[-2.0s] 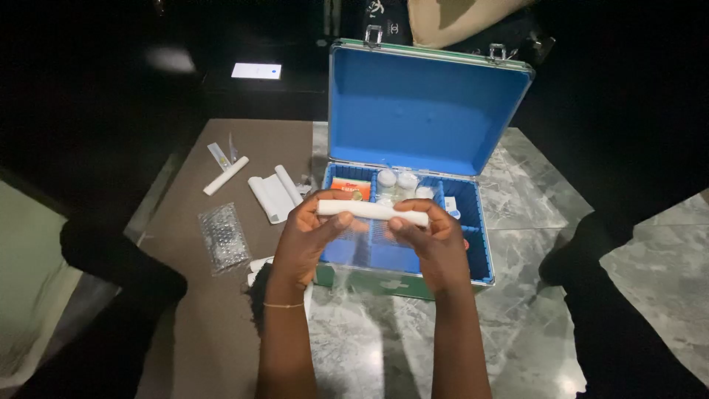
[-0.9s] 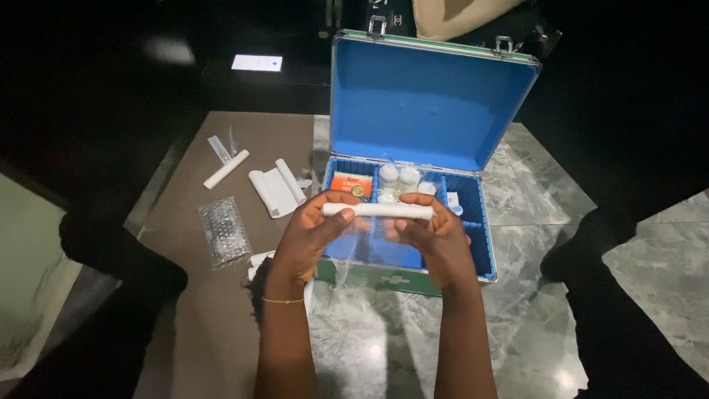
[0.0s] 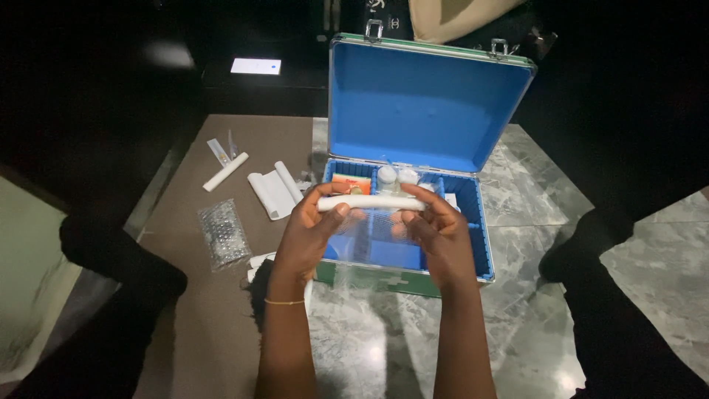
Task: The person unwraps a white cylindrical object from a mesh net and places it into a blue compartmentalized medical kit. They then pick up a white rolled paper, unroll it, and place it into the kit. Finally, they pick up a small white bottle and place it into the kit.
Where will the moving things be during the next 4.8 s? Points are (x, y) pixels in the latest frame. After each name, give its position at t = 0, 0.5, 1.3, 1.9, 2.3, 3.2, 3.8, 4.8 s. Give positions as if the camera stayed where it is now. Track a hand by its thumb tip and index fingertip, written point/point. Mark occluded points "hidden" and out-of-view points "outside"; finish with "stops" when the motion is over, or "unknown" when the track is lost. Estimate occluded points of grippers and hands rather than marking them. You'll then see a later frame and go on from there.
white gauze bandage roll: (371, 202) (373, 202) (375, 203) (380, 207) (378, 206) (388, 209) (395, 209) (396, 220)
left hand: (350, 207)/(349, 190) (351, 208)/(352, 190) (353, 211)/(351, 193) (350, 218)/(354, 199) (346, 197)/(353, 196) (352, 209)/(356, 202) (358, 219)/(351, 181) (374, 238)/(375, 196)
right hand: (405, 217)/(404, 188) (407, 214)/(407, 200) (410, 211)/(411, 202) (411, 221)/(417, 204) (408, 219)/(409, 210) (403, 222)/(403, 189) (399, 219)/(395, 201) (404, 230)/(396, 211)

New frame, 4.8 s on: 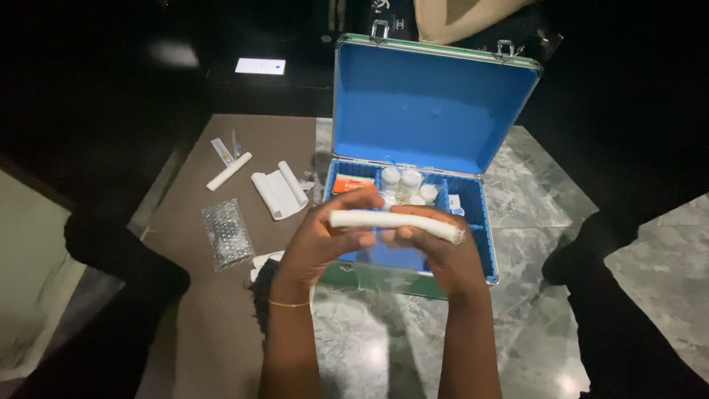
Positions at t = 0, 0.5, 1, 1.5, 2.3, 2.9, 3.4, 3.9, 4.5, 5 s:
white gauze bandage roll: (395, 221) (387, 213) (391, 220) (385, 213) (390, 214) (388, 209) (387, 209) (386, 209) (392, 206) (404, 206)
left hand: (373, 239)/(374, 196) (374, 226)/(375, 202) (363, 222)/(374, 209) (361, 223)/(365, 204) (371, 239)/(374, 229) (363, 219)/(363, 206) (361, 223)/(362, 203) (359, 226)/(361, 209) (366, 221)/(367, 212) (347, 225)/(348, 211)
right hand: (403, 230)/(395, 212) (397, 221)/(400, 206) (404, 229)/(406, 216) (415, 217)/(412, 204) (419, 211)/(422, 199) (419, 210)/(424, 189) (419, 208)/(412, 201) (418, 211)/(416, 198) (432, 208)/(434, 193) (444, 206)/(447, 197)

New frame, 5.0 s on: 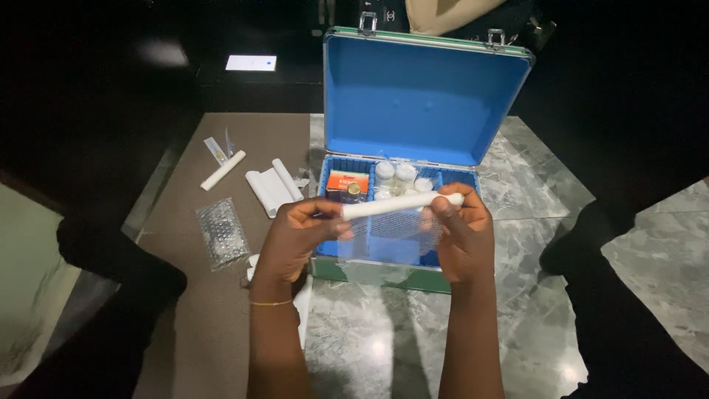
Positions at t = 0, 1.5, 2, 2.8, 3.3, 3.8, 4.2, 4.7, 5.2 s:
white gauze bandage roll: (401, 203) (380, 200) (385, 202) (384, 208) (386, 209) (391, 208) (386, 211) (386, 212) (383, 207)
left hand: (345, 222)/(345, 208) (351, 212)/(353, 194) (351, 214)/(353, 196) (355, 214)/(361, 202) (369, 221)/(370, 209) (376, 219)/(378, 210) (370, 224)/(373, 211) (376, 226)/(379, 211) (376, 217)/(376, 201)
right hand: (441, 202)/(444, 193) (409, 221)/(409, 206) (421, 233)/(427, 178) (411, 216)/(406, 203) (414, 217)/(408, 197) (406, 218)/(406, 202) (401, 220)/(399, 204) (403, 221)/(401, 207) (395, 220)/(392, 209)

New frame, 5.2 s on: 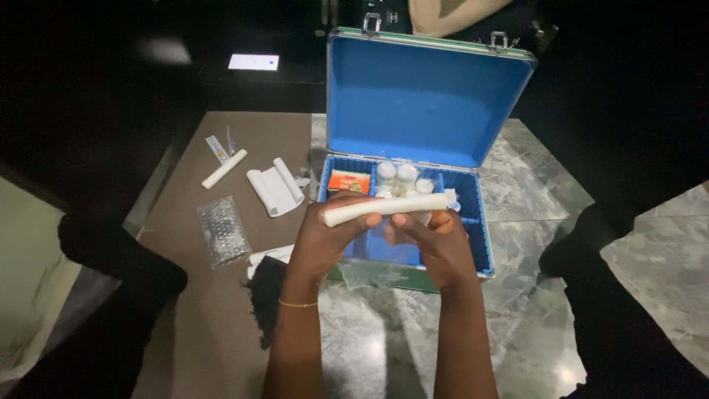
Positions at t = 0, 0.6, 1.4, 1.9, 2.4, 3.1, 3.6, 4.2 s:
right hand: (398, 219)/(394, 209) (404, 217)/(403, 200) (408, 213)/(403, 206) (403, 217)/(403, 205) (406, 220)/(408, 203) (407, 219)/(412, 208) (406, 215)/(404, 205) (400, 221)/(404, 208)

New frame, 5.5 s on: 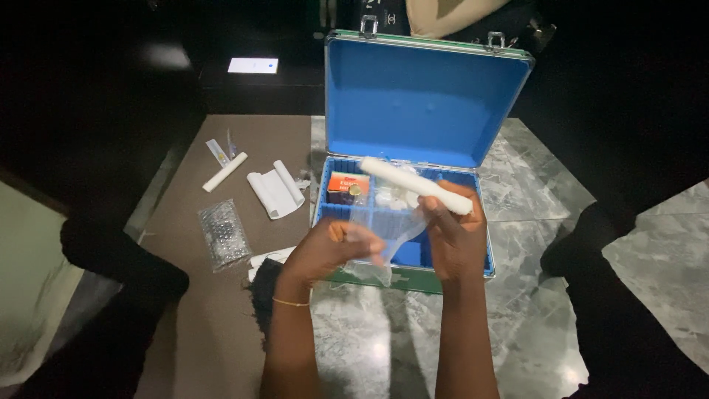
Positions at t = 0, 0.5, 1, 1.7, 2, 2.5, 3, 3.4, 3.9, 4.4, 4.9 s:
white gauze bandage roll: (415, 184) (422, 184) (387, 213) (339, 194) (343, 189) (375, 204) (390, 200) (391, 198) (386, 213) (422, 180) (413, 174)
left hand: (380, 245)/(379, 251) (334, 207)/(316, 175) (355, 218)/(360, 210) (309, 194)/(313, 187) (310, 194)/(317, 187) (345, 206)/(349, 197) (365, 203)/(367, 189) (367, 206)/(368, 193) (368, 220)/(370, 209) (326, 227)/(330, 225) (361, 208)/(397, 194)
right hand: (432, 199)/(442, 186) (438, 202)/(449, 186) (405, 226)/(414, 207) (404, 259)/(398, 261) (410, 260)/(414, 222) (402, 233)/(413, 171) (409, 212)/(410, 202) (407, 209)/(410, 203) (397, 223)/(397, 208) (431, 193)/(440, 178) (424, 185)/(428, 168)

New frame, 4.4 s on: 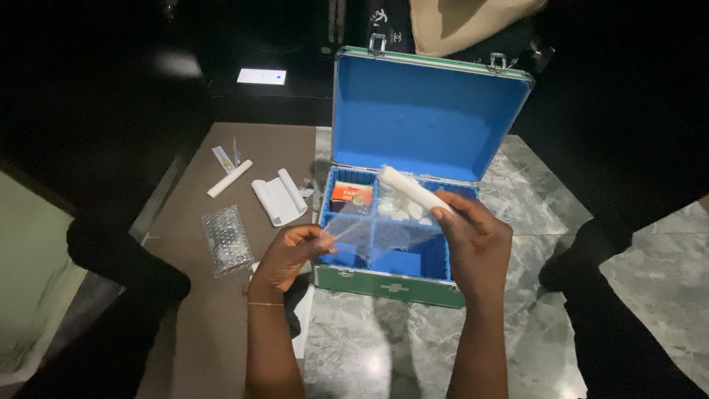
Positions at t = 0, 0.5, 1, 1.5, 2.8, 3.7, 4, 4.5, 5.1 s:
white gauze bandage roll: (423, 197) (414, 191) (414, 182) (406, 186) (408, 200) (391, 205) stops
left hand: (328, 240)/(332, 239) (363, 223)/(398, 210) (352, 221)/(367, 214) (317, 224)/(329, 214) (319, 222)/(339, 217) (325, 223)/(342, 218) (323, 223)/(341, 216) (330, 228)/(347, 222) (333, 224)/(350, 220)
right hand: (433, 210)/(440, 195) (426, 202)/(429, 186) (425, 199)/(432, 184) (416, 206)/(421, 183) (415, 212)/(414, 193) (398, 220)/(407, 209) (394, 222)/(402, 215) (395, 225)/(389, 213) (399, 223)/(393, 214)

